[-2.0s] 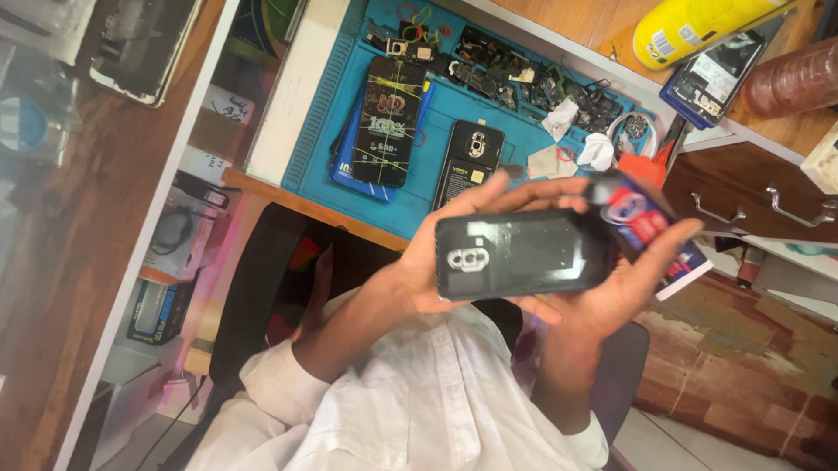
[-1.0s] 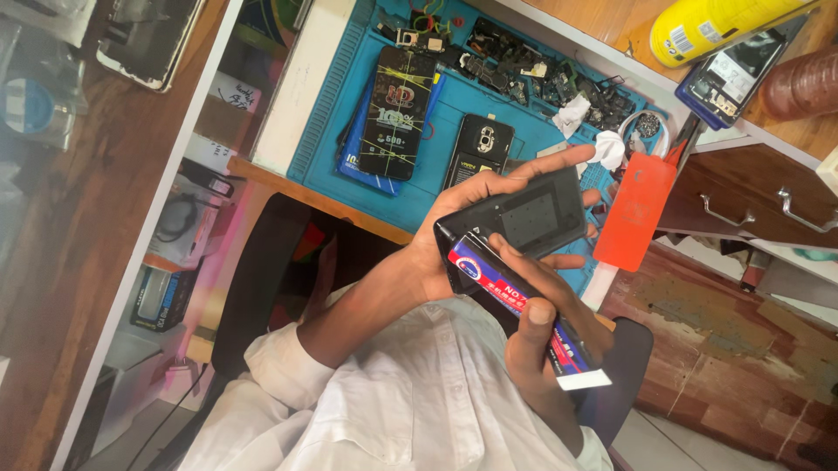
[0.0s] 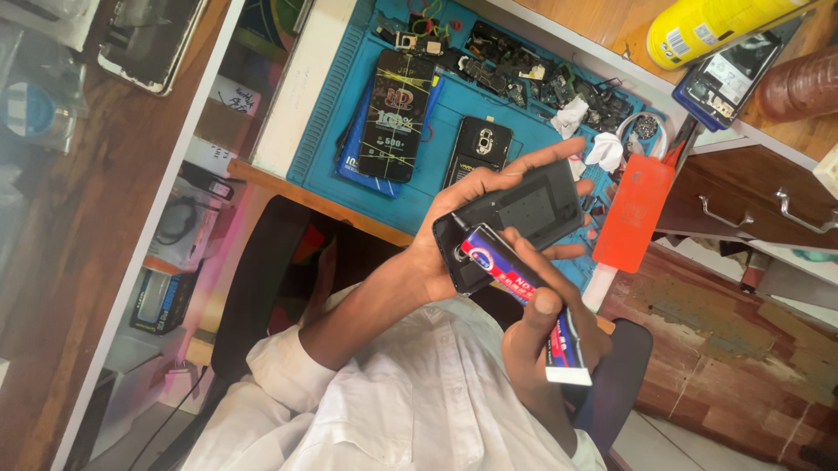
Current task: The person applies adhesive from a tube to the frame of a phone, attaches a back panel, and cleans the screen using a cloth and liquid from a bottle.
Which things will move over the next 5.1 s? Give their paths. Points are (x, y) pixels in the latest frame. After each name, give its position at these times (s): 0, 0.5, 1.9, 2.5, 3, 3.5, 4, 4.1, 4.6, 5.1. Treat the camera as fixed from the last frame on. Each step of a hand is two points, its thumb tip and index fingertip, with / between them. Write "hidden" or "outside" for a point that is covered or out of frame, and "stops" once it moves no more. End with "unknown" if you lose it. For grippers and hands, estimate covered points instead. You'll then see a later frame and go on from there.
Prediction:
blue and red adhesive tube: (526, 293) (525, 291) (543, 278) (547, 275) (556, 269) (564, 264) (583, 253) (575, 258) (585, 255) (565, 263)
left hand: (507, 176)/(573, 151) (508, 170)/(578, 143) (501, 156)/(570, 140) (499, 153)/(570, 141) (501, 152)/(571, 142) (501, 150)/(571, 138) (504, 149)/(570, 134) (503, 148)/(569, 133) (501, 146)/(567, 133) (497, 147)/(566, 133)
right hand: (546, 289)/(526, 244) (549, 291)/(529, 245) (565, 276)/(548, 233) (577, 271)/(554, 229) (585, 267)/(565, 224) (592, 260)/(572, 219) (613, 255)/(588, 219) (610, 257)/(587, 219) (615, 253)/(588, 217) (598, 259)/(574, 222)

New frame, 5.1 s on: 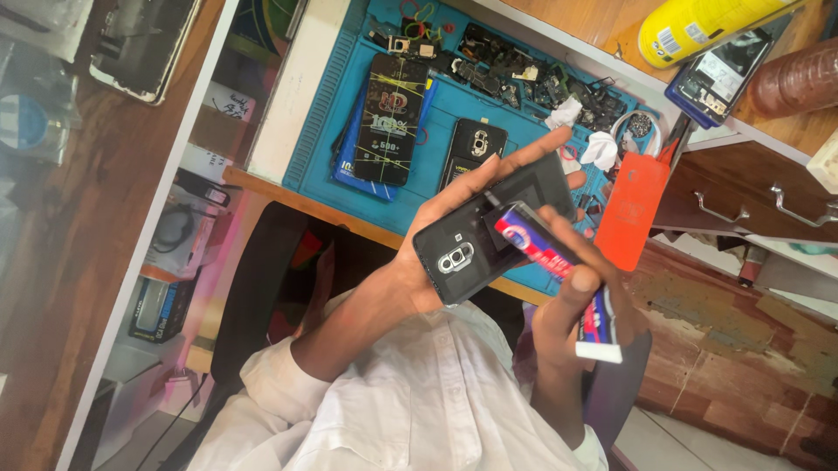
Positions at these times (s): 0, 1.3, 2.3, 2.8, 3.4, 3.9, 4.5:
black phone back panel: (494, 228) (495, 233) (486, 232) (487, 198) (504, 218) stops
blue and red adhesive tube: (559, 266) (600, 246) (673, 242) (637, 257) (571, 247) (564, 253) (582, 248)
left hand: (489, 151)/(559, 137) (494, 157)/(552, 130) (485, 187)/(523, 126) (425, 146)/(482, 96) (449, 172)/(511, 120) (450, 173)/(516, 125) (456, 178)/(523, 126)
right hand: (591, 262)/(568, 225) (634, 237)/(608, 204) (709, 241)/(660, 197) (679, 258)/(633, 208) (575, 237)/(571, 195) (574, 241)/(568, 200) (592, 244)/(587, 203)

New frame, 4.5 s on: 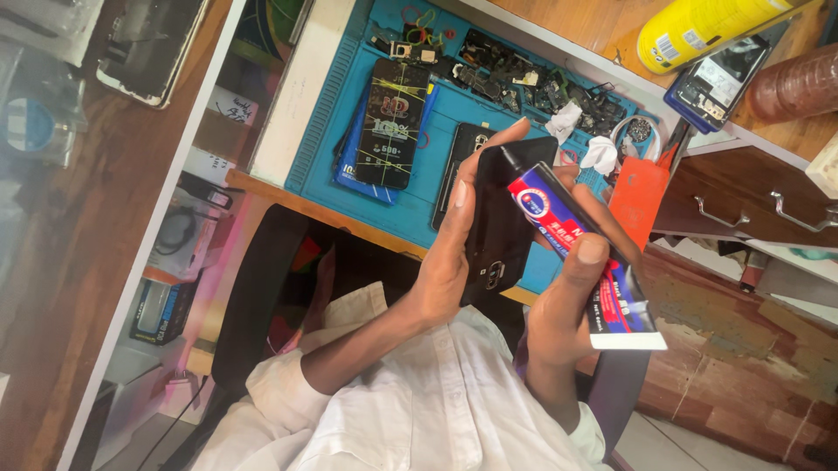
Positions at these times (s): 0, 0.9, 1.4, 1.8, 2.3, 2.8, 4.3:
blue and red adhesive tube: (580, 249) (598, 252) (577, 263) (601, 254) (603, 254) (608, 250) (619, 253)
left hand: (453, 180)/(520, 129) (459, 187)/(521, 136) (461, 196)/(522, 135) (461, 197)/(523, 138) (461, 201)/(518, 139) (459, 204)/(519, 139) (446, 204)/(505, 136)
right hand: (589, 245)/(585, 204) (609, 244)/(603, 204) (595, 259)/(581, 217) (615, 247)/(606, 209) (621, 245)/(617, 204) (623, 242)/(617, 206) (639, 245)/(637, 211)

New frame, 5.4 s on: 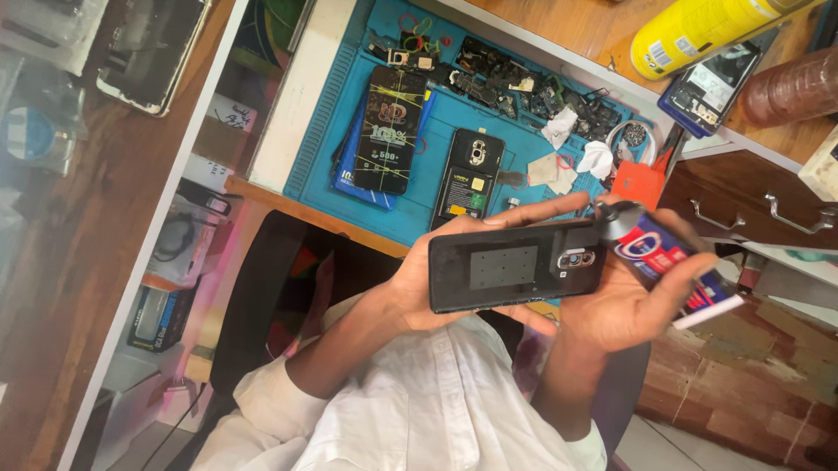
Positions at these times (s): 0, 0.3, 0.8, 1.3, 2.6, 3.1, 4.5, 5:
black phone back panel: (517, 266) (514, 251) (507, 228) (506, 227) (501, 220) stops
blue and red adhesive tube: (670, 264) (679, 279) (537, 304) (520, 300) (526, 293) (542, 283) (552, 274) (557, 272)
left hand: (487, 199)/(574, 199) (483, 185)/(557, 204) (483, 178)/(558, 174) (482, 177)/(556, 171) (478, 173)/(544, 162) (477, 167)/(544, 160) (474, 165)/(538, 157) (474, 166)/(539, 156)
right hand: (713, 268)/(661, 228) (728, 293)/(696, 243) (538, 294)/(523, 251) (517, 283)/(509, 246) (532, 275)/(522, 241) (545, 269)/(535, 237) (560, 258)/(549, 227) (570, 254)/(555, 227)

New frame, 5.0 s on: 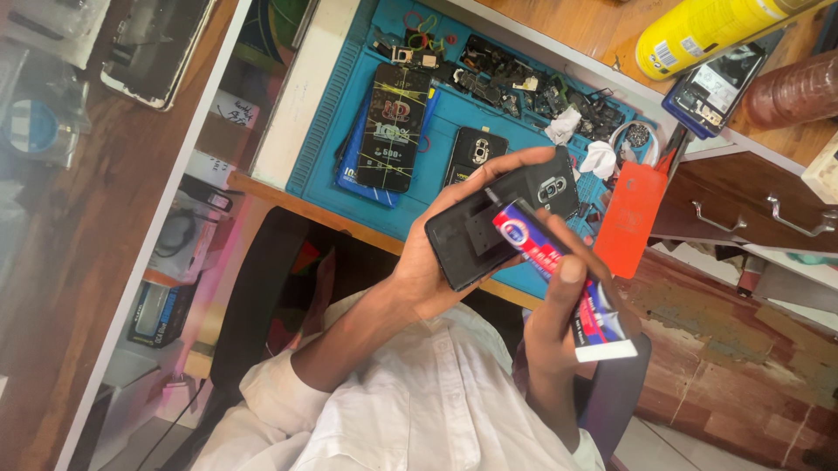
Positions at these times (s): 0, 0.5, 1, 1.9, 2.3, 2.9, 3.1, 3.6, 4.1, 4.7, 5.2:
blue and red adhesive tube: (560, 272) (547, 283) (562, 277) (586, 262) (592, 259) (598, 255) (605, 250) (616, 241) (605, 249) (626, 236) (622, 240)
right hand: (574, 255)/(559, 227) (558, 268)/(546, 234) (574, 262)/(561, 228) (600, 248)/(587, 217) (604, 246)/(590, 215) (610, 241)/(599, 210) (615, 237)/(607, 205) (626, 228)/(620, 198) (621, 232)/(608, 205) (639, 223)/(629, 194) (633, 225)/(621, 201)

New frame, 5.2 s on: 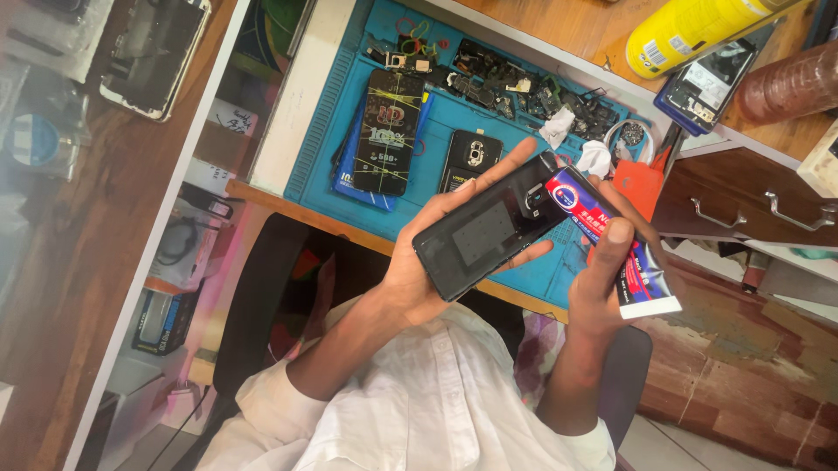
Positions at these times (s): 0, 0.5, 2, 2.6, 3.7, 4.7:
black phone back panel: (491, 226) (491, 227) (494, 227) (493, 228) (488, 240) (326, 178)
blue and red adhesive tube: (611, 237) (611, 237) (625, 241) (622, 242) (689, 252) (411, 217)
left hand: (466, 178)/(527, 147) (468, 179)/(526, 147) (471, 184)/(532, 152) (472, 184)/(532, 151) (457, 230)/(512, 150) (429, 240)/(404, 187)
right hand: (621, 221)/(610, 197) (622, 224)/(610, 198) (635, 230)/(627, 203) (633, 229)/(628, 201) (732, 256)/(694, 209) (594, 213)/(593, 205)

